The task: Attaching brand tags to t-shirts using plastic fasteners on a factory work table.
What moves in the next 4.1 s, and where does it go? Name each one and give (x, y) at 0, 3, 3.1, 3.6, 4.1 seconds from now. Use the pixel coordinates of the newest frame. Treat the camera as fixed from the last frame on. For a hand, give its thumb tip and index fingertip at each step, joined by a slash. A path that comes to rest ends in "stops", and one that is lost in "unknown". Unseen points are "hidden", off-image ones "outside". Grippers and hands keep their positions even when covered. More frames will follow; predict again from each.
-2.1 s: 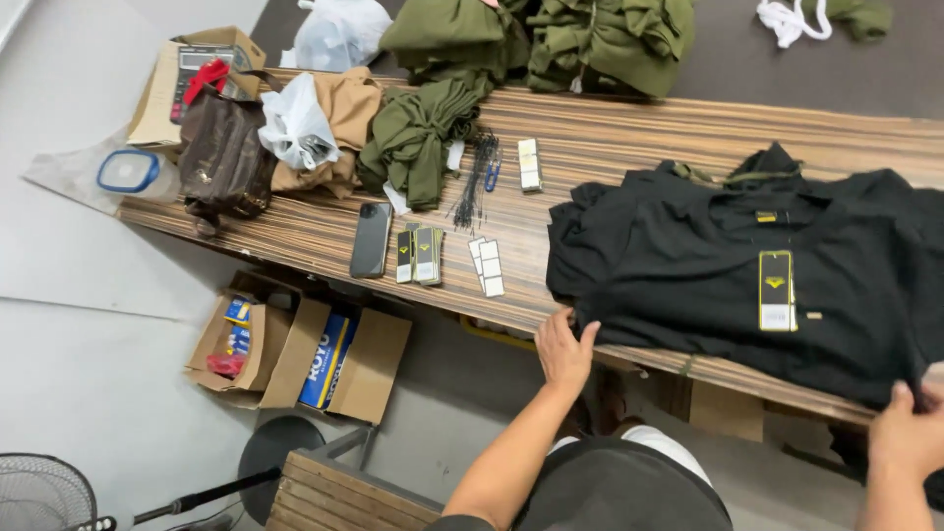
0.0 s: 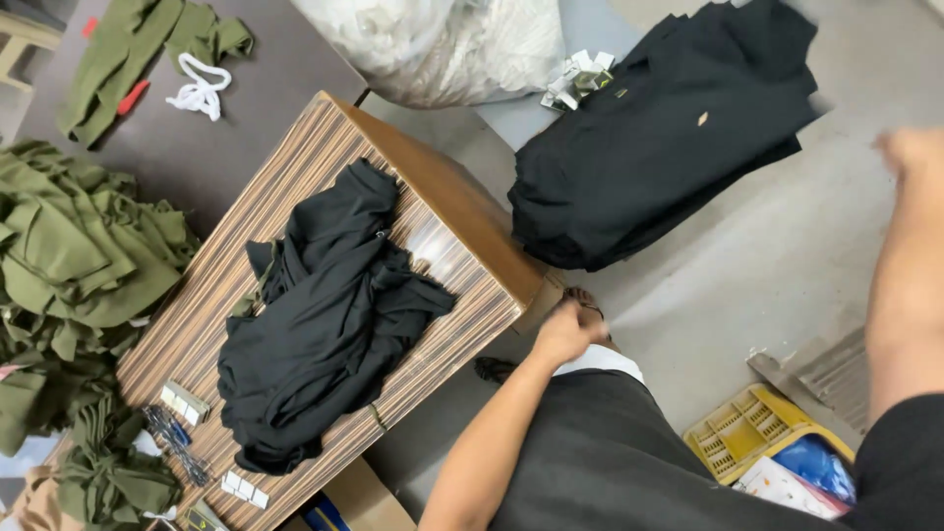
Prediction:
black t-shirt: (317, 336) (308, 413) (319, 393) (333, 372) (336, 364)
left hand: (608, 327)/(582, 312) (72, 502)/(75, 512) (133, 426)/(132, 426) (312, 402)/(251, 386) (317, 407)/(256, 388)
right hand: (864, 136)/(880, 152) (317, 225)/(311, 195) (328, 250)/(325, 223) (320, 351)/(292, 332) (302, 363)/(285, 348)

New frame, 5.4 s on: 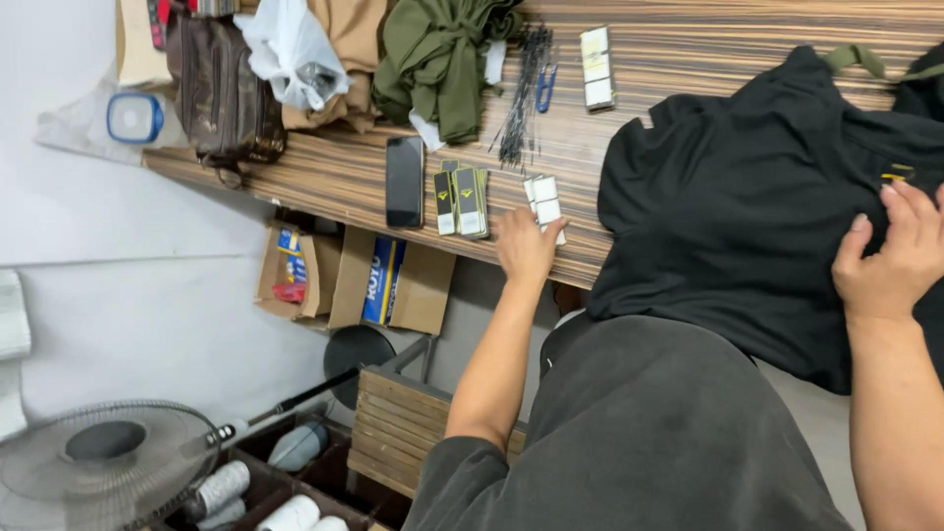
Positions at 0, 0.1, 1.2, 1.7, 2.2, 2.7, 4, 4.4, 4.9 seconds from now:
white label tag: (547, 201) (547, 201) (533, 191) (510, 188) (602, 210) (604, 209) hidden hidden hidden
black and yellow brand tag: (444, 204) (444, 204) (444, 204) (444, 204) (444, 204) (415, 187) (633, 205) (635, 214) (637, 220)
left hand: (566, 220)/(530, 218) (567, 218)/(538, 217) (523, 202)/(523, 203) (502, 199)/(509, 203) (443, 207)/(426, 211) (425, 206)/(420, 210) (453, 191)/(449, 187) (476, 146)/(472, 147) (508, 98)/(505, 107)
right hand: (868, 216)/(884, 191) (869, 217)/(885, 190) (594, 263)/(583, 242) (549, 241)/(543, 212) (601, 202)/(598, 207) (609, 196)/(599, 204) (653, 186)/(619, 192) (647, 199)/(633, 183) (657, 199)/(644, 174)

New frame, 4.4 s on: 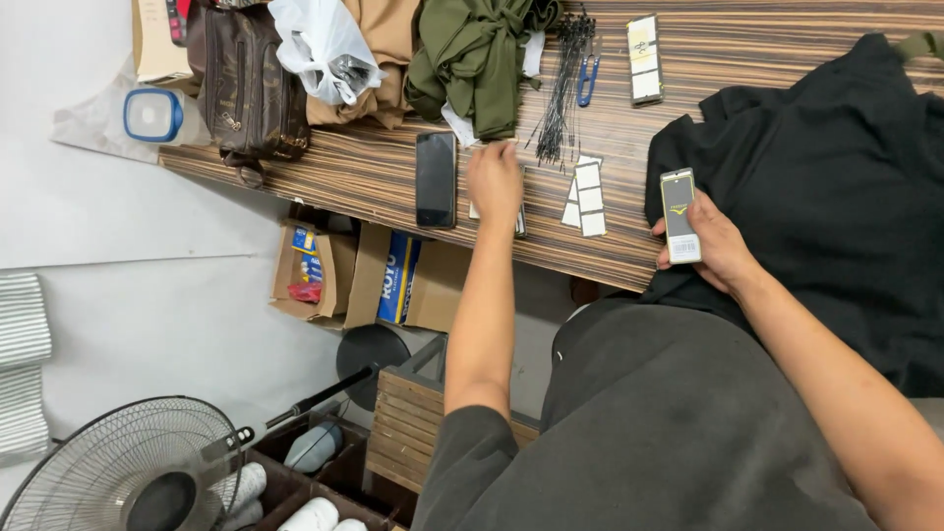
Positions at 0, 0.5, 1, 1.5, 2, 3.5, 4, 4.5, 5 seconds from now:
black and yellow brand tag: (680, 215) (685, 222) (681, 219) (688, 224) (718, 217) (755, 237) (774, 231) (818, 251) outside
thin black plastic fastener: hidden hidden hidden (542, 112) (626, 145) (677, 205) (716, 200) (802, 209) (757, 319)
left hand: (511, 147)/(506, 147) (542, 97)/(537, 106) (541, 91)/(537, 103) (529, 87)/(534, 92) (655, 177)/(654, 185) (691, 205)/(692, 202) (728, 205)/(725, 197) (806, 209)/(811, 193) (933, 241)/(942, 230)
right hand: (693, 200)/(675, 183) (707, 200)/(690, 174) (700, 198)/(682, 173) (688, 217)/(677, 197) (684, 223)/(685, 206) (762, 218)/(751, 218) (780, 218)/(769, 206) (807, 246)/(796, 235) (880, 277)/(874, 263)

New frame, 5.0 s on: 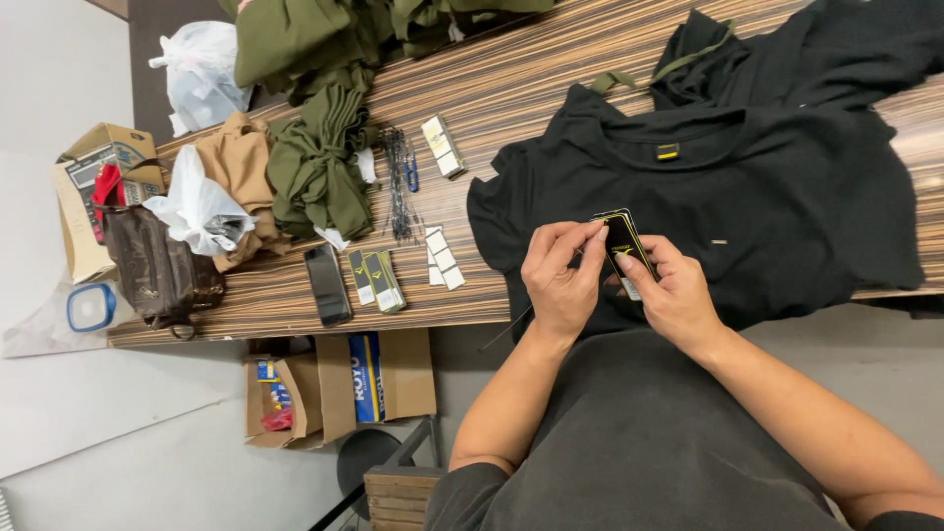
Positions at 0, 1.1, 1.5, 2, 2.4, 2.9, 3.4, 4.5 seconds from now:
black and yellow brand tag: (625, 252) (705, 244) (681, 250) (675, 240) (688, 227) (677, 220) (675, 237) (676, 236)
thin black plastic fastener: (516, 322) (698, 201) (673, 206) (666, 189) (637, 192) (662, 164) (672, 176) (666, 177)
left hand: (600, 227)/(596, 219) (706, 214)/(697, 184) (676, 219)/(674, 193) (667, 206)/(660, 182) (604, 190)/(601, 180) (650, 152)/(640, 157) (663, 161)/(649, 171) (658, 172)/(647, 176)
right hand: (618, 257)/(616, 248) (691, 252)/(683, 246) (683, 203)/(663, 209) (675, 183)/(676, 186) (684, 184)/(684, 183) (679, 167)/(684, 168) (681, 181)/(687, 182) (678, 163)/(687, 162)

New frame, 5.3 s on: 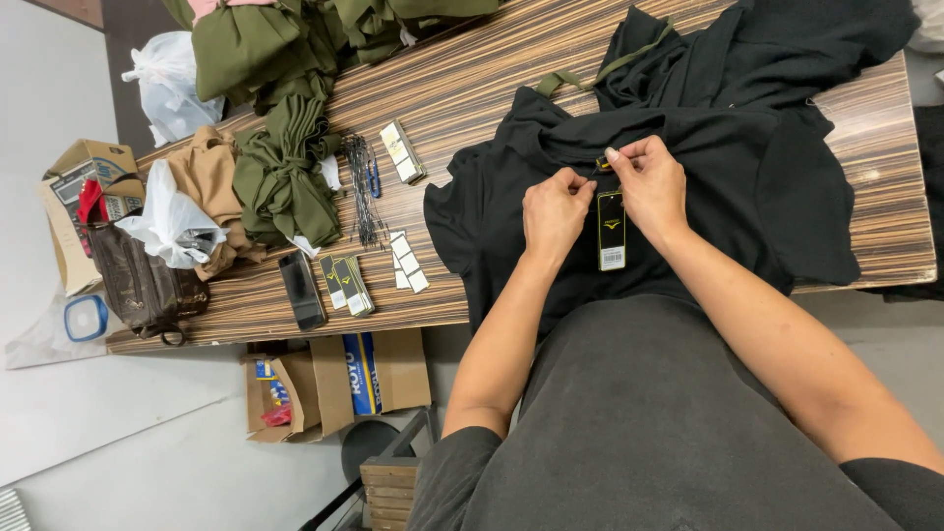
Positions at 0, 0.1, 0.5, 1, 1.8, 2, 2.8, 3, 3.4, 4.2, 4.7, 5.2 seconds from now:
left hand: (589, 184)/(587, 188) (587, 185)/(585, 188) (589, 179)/(586, 187) (588, 178)/(587, 166) (615, 146)/(613, 140) (631, 157)/(634, 150) (627, 158)/(625, 152) (626, 156)/(624, 151) (619, 156)/(616, 152) (619, 160)/(613, 159) (616, 159)/(612, 157) (618, 166)/(614, 162)
right hand: (614, 153)/(623, 158) (615, 153)/(622, 159) (613, 152)/(622, 159) (614, 160)/(623, 159) (611, 168)/(618, 166) stops

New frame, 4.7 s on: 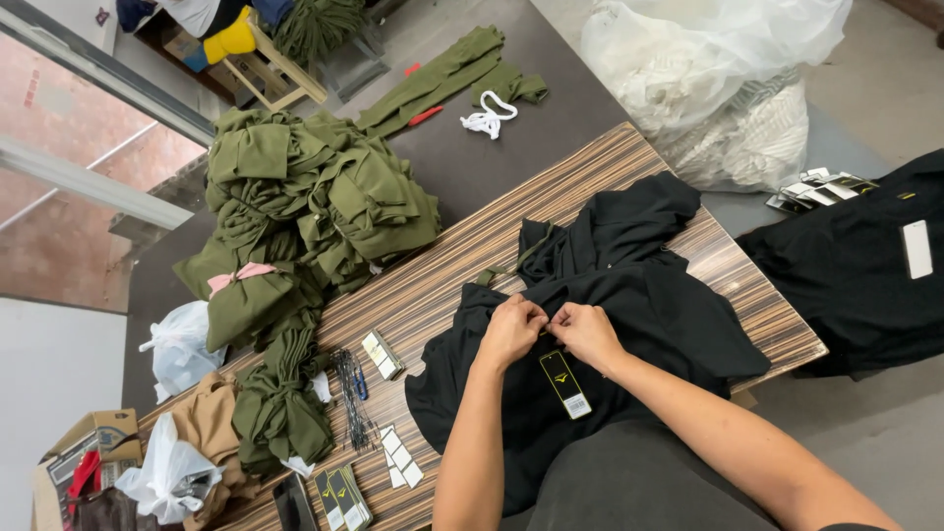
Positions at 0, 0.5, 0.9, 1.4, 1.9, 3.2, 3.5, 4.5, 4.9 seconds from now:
black t-shirt: (587, 372) (587, 372) (587, 372) (580, 373) (574, 383) outside outside outside outside
left hand: (546, 321)/(543, 320) (548, 327)/(546, 324) (494, 348)/(484, 339) (481, 473)/(451, 481) (452, 503)/(450, 504) outside (799, 457)/(846, 491) outside outside/(935, 308)
right hand: (551, 332)/(552, 332) (550, 330)/(550, 329) (590, 342)/(597, 319) (717, 357)/(739, 345) (745, 373)/(754, 379) outside outside outside outside

